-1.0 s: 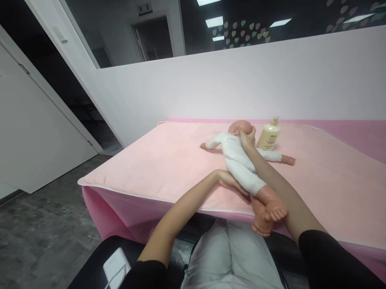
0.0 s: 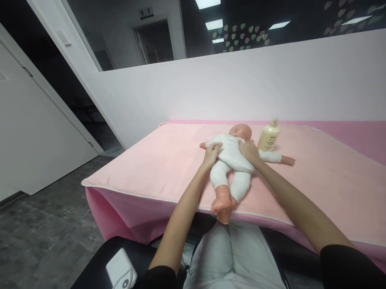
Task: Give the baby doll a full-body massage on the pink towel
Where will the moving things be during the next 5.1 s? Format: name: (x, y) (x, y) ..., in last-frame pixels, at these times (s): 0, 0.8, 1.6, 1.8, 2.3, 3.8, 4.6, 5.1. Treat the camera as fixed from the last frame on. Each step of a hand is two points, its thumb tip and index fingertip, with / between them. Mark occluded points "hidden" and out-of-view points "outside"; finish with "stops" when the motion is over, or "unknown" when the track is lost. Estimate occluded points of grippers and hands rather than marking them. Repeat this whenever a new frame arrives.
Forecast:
baby doll with white cloth body: (232, 155) (236, 154) (242, 153) (241, 153) (241, 153) (243, 158) stops
left hand: (224, 146)/(223, 144) (222, 152)/(221, 146) (228, 153)/(229, 147) (227, 153)/(228, 148) (227, 152)/(227, 146) (239, 154)/(241, 147) (237, 150)/(238, 149) (234, 151)/(238, 149)
right hand: (240, 142)/(247, 142) (247, 151)/(249, 144) (255, 149)/(256, 149) (253, 148)/(250, 147) (249, 159)/(246, 158) (245, 152)/(244, 150) (247, 152)/(244, 151) (246, 148)/(245, 140)

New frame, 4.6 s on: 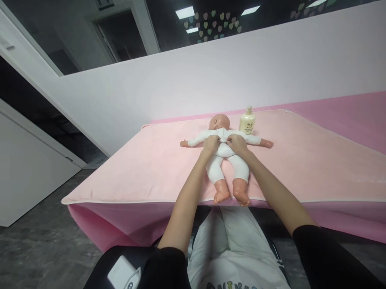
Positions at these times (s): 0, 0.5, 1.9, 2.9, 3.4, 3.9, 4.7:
left hand: (219, 141)/(220, 140) (217, 143)/(220, 141) (215, 136)/(217, 138) (218, 135)/(216, 131) (217, 136)/(218, 135) (215, 138)/(217, 134) (209, 143)/(212, 139)
right hand: (229, 142)/(226, 141) (227, 138)/(226, 130) (227, 139)/(225, 138) (225, 134)/(227, 134) (225, 135)/(227, 133) (225, 134)/(227, 132) (214, 128)/(232, 124)

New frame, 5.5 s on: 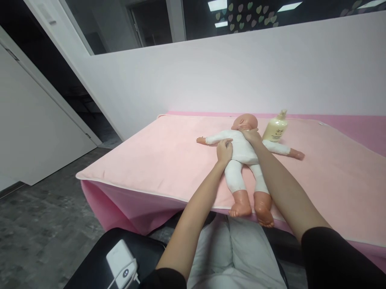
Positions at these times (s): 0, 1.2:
left hand: (229, 144)/(233, 140) (222, 144)/(225, 140)

